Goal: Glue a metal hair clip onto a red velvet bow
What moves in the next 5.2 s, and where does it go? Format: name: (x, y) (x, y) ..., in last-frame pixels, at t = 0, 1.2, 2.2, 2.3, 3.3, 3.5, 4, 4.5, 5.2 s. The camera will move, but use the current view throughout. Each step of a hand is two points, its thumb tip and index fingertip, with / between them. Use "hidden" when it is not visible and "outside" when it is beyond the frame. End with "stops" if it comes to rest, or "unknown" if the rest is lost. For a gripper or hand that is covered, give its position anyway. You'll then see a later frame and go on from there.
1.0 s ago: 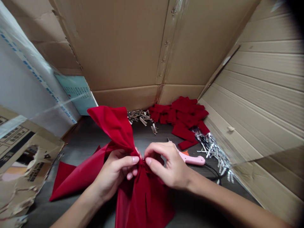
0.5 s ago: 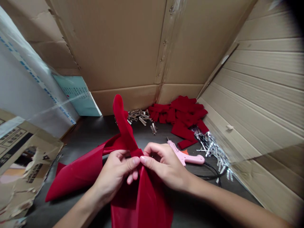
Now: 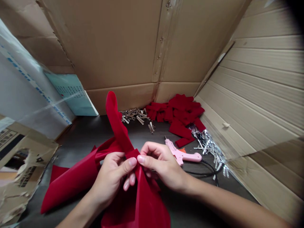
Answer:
red velvet bow: (133, 158) (131, 163) (131, 166) (130, 167) (131, 161) (131, 160) (134, 154) (133, 154) (127, 155)
left hand: (138, 159)/(137, 166) (135, 158)/(133, 162) (131, 162)/(133, 161) (132, 163)/(133, 160) (133, 156)/(132, 153) (134, 156)/(134, 155) (137, 155)/(135, 167) (135, 156)/(133, 149) (123, 153)/(123, 144)
right hand: (137, 157)/(145, 163) (133, 166)/(139, 166) (131, 174)/(136, 161) (132, 174)/(138, 162) (135, 161)/(142, 162) (134, 161)/(142, 162) (139, 155)/(147, 155) (138, 155)/(142, 155) (187, 155)/(181, 153)

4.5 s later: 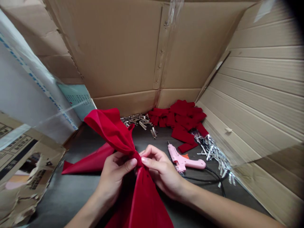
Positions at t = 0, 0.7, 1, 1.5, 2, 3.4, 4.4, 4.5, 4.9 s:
red velvet bow: (136, 158) (130, 159) (130, 158) (132, 161) (139, 161) (147, 169) stops
pink hot glue gun: (181, 161) (178, 158) (176, 157) (193, 132) (185, 150) (184, 174) stops
left hand: (138, 160)/(136, 153) (127, 157)/(127, 148) (128, 156)/(128, 148) (130, 158)/(134, 152) (138, 159)/(139, 154) (146, 170)/(148, 163) (146, 169)/(147, 164) stops
right hand: (141, 160)/(145, 160) (190, 160)/(184, 159) (189, 160)/(183, 160) (184, 140)/(179, 139) (184, 162)/(177, 165) (184, 186)/(185, 205) stops

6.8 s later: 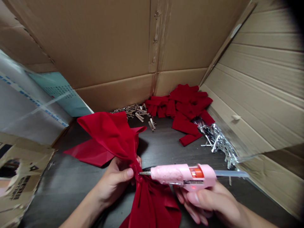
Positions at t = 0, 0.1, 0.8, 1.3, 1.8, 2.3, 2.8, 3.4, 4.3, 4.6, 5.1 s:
red velvet bow: (137, 171) (137, 171) (136, 169) (136, 167) (135, 162) (136, 164) (135, 164) (137, 166) stops
pink hot glue gun: (183, 175) (183, 175) (183, 174) (208, 155) (180, 148) (177, 151) (177, 158) stops
left hand: (135, 171)/(138, 163) (135, 171)/(138, 163) (135, 171)/(138, 162) (135, 168)/(138, 160) (135, 161)/(137, 157) (136, 164)/(139, 163) (135, 167)/(137, 164) (139, 171)/(141, 178) (138, 169)/(137, 177) (138, 168)/(137, 174) (136, 168)/(135, 177)
right hand: (185, 195)/(182, 211) (184, 195)/(183, 212) (185, 194)/(178, 205) (198, 160)/(193, 150) (189, 151)/(182, 146) (190, 152)/(179, 145) (138, 171)/(135, 155) (140, 169)/(144, 168) stops

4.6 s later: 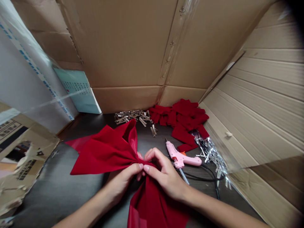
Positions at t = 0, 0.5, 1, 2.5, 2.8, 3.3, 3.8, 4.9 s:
left hand: (143, 164)/(140, 170) (140, 163)/(139, 171) (141, 163)/(140, 172) (142, 168)/(140, 173) (142, 167)/(139, 176) (143, 164)/(140, 174) (144, 164)/(142, 171) (140, 162)/(142, 174)

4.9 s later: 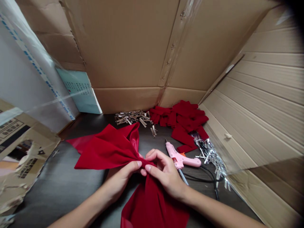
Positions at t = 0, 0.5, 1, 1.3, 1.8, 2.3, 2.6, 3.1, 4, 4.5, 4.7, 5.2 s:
red velvet bow: (143, 163) (142, 161) (142, 161) (141, 161) (135, 159) (133, 164) stops
metal hair clip: (153, 131) (153, 131) (153, 131) (153, 131) (153, 131) (153, 131) (153, 131) (144, 128) (142, 161) (143, 168) stops
left hand: (140, 162)/(142, 174) (141, 162)/(141, 173) (142, 164)/(142, 170) (141, 163)/(142, 159) (132, 155)/(132, 152) (126, 158)/(123, 166) (125, 159)/(122, 168) (129, 152)/(130, 155) (151, 176)/(144, 143) (151, 184)/(148, 148) (152, 185)/(148, 148) (147, 181)/(144, 148)
right hand: (146, 165)/(149, 163) (144, 166)/(147, 162) (143, 166)/(147, 162) (143, 167)/(146, 162) (141, 172)/(141, 166) (167, 150)/(168, 160) (158, 134)/(162, 136) (147, 134)/(150, 139) (146, 174)/(145, 175) (147, 180)/(144, 182) (147, 182)/(143, 184) (147, 174)/(143, 181)

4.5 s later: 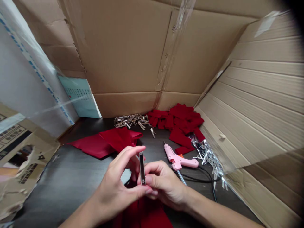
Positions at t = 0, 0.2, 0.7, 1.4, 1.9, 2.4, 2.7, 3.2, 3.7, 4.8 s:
pink hot glue gun: (177, 160) (177, 160) (177, 160) (172, 156) (195, 134) (180, 168) stops
metal hair clip: (142, 168) (142, 168) (140, 168) (136, 159) (137, 159) (139, 162) (141, 164) stops
left hand: (150, 184)/(147, 149) (151, 184)/(146, 149) (146, 181)/(143, 149) (143, 169)/(137, 143) (145, 166)/(139, 144) (147, 172)/(141, 148) (149, 177)/(143, 151) stops
right hand: (146, 179)/(143, 182) (146, 181)/(143, 184) (146, 173)/(142, 181) (181, 159)/(177, 156) (186, 146)/(181, 144) (176, 180)/(171, 181) (175, 179)/(170, 180) (174, 179)/(171, 183) (174, 179)/(171, 182) (175, 181)/(171, 182)

